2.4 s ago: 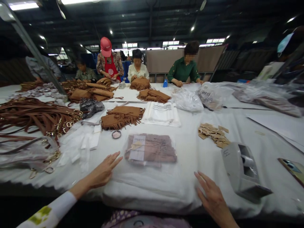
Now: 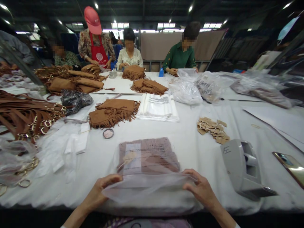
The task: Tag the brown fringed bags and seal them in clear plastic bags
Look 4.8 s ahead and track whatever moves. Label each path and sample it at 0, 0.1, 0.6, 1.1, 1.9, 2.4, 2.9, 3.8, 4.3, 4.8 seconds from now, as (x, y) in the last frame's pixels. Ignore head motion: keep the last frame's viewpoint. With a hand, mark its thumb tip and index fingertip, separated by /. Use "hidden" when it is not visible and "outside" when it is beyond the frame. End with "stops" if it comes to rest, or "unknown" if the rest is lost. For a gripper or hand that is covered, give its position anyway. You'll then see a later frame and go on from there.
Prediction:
strip of clear tape: hidden hidden hidden hidden hidden hidden hidden (279, 202) (253, 214) (178, 177)
left hand: (116, 190)/(120, 178) (114, 194)/(120, 188) (116, 185)/(121, 186) (115, 172)/(117, 177) (116, 168)/(117, 170) (133, 176)/(135, 168) (161, 194)/(165, 176) (160, 193)/(164, 178) (161, 194)/(164, 175) (160, 192)/(164, 176)
right hand: (182, 181)/(181, 175) (185, 192)/(179, 183) (182, 187)/(179, 189) (183, 171)/(180, 174) (174, 164)/(177, 169) (175, 165)/(178, 167) (183, 163)/(183, 164) (287, 204)/(280, 204) (249, 209)/(245, 211) (179, 180)/(179, 184)

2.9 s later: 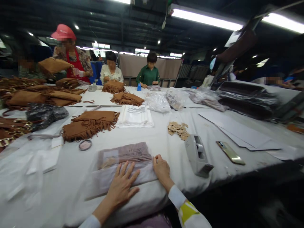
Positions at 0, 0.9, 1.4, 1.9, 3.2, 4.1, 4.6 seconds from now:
strip of clear tape: hidden (211, 169) (200, 183) (146, 165) (135, 163) hidden hidden
strip of clear tape: hidden hidden hidden hidden hidden (204, 159) (209, 176)
left hand: (137, 189)/(139, 171) (136, 189)/(139, 174) (137, 188)/(139, 171) (135, 187)/(139, 171) (122, 186)/(123, 169) (107, 193)/(108, 178) (107, 193)/(108, 178)
right hand: (155, 158)/(155, 160) (213, 167)/(212, 170) (197, 179)/(197, 183) (146, 166)/(148, 170) (135, 165)/(136, 168) (206, 157)/(205, 162) (210, 173)/(208, 177)

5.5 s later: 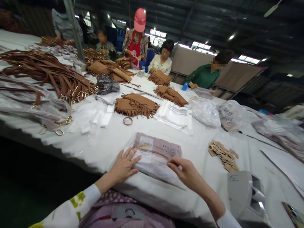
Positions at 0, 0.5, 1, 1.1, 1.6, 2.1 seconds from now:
strip of clear tape: (168, 162) (143, 151) (137, 148) (138, 147) (144, 138) hidden
right hand: (168, 163)/(169, 168) (143, 154)/(145, 158) (141, 152)/(142, 153) (141, 153)/(142, 153) (143, 139)/(145, 142) (190, 153)/(190, 157)

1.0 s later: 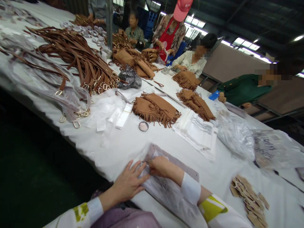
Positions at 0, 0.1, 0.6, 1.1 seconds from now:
strip of clear tape: (148, 163) (149, 163) (159, 157) hidden
right hand: (152, 172)/(153, 172) (152, 172)/(153, 171) (158, 158)/(159, 161) (213, 194)/(209, 194)

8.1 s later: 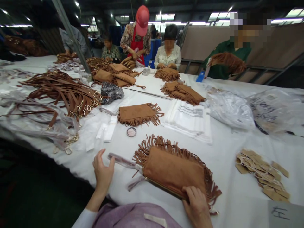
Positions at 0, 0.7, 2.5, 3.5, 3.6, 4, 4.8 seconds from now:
kraft paper hang tag with string: hidden hidden (206, 171) (181, 178) (182, 175) (187, 174) (217, 186)
kraft paper hang tag with string: hidden hidden (216, 173) (181, 184) (182, 179) (188, 175) (231, 192)
left hand: (116, 157)/(109, 150) (145, 177)/(142, 172) (147, 174)/(144, 165) (140, 175)/(141, 169) (140, 173)/(142, 166) (173, 181)/(173, 161) (203, 183)/(200, 186)
right hand: (187, 196)/(183, 190) (185, 196)/(182, 190) (220, 158)/(217, 158) (156, 180)/(155, 184) (164, 174)/(164, 177) (211, 162)/(208, 161) (240, 180)/(236, 181)

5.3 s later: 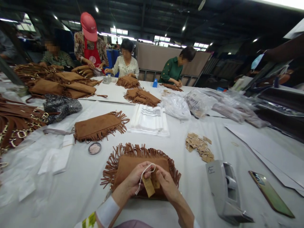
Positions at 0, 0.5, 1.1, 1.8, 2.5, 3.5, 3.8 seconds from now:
brown fringed suede bag: (140, 172) (140, 172) (140, 172) (140, 172) (140, 172) (146, 173) (148, 172)
kraft paper hang tag with string: (149, 186) (163, 172) (181, 169) (159, 137) stops
kraft paper hang tag with string: (155, 182) (205, 197) (236, 222) (239, 227) (158, 190) (125, 204) (126, 206)
left hand: (154, 166)/(153, 170) (181, 157)/(174, 161) (193, 149)/(187, 155) (221, 208)/(211, 204) (136, 194)/(132, 190) (106, 188)/(107, 184) (108, 187)/(111, 188)
right hand: (156, 170)/(149, 163) (206, 183)/(197, 183) (233, 203)/(225, 200) (237, 205)/(224, 198) (131, 199)/(126, 198) (113, 182)/(115, 188) (113, 179)/(115, 183)

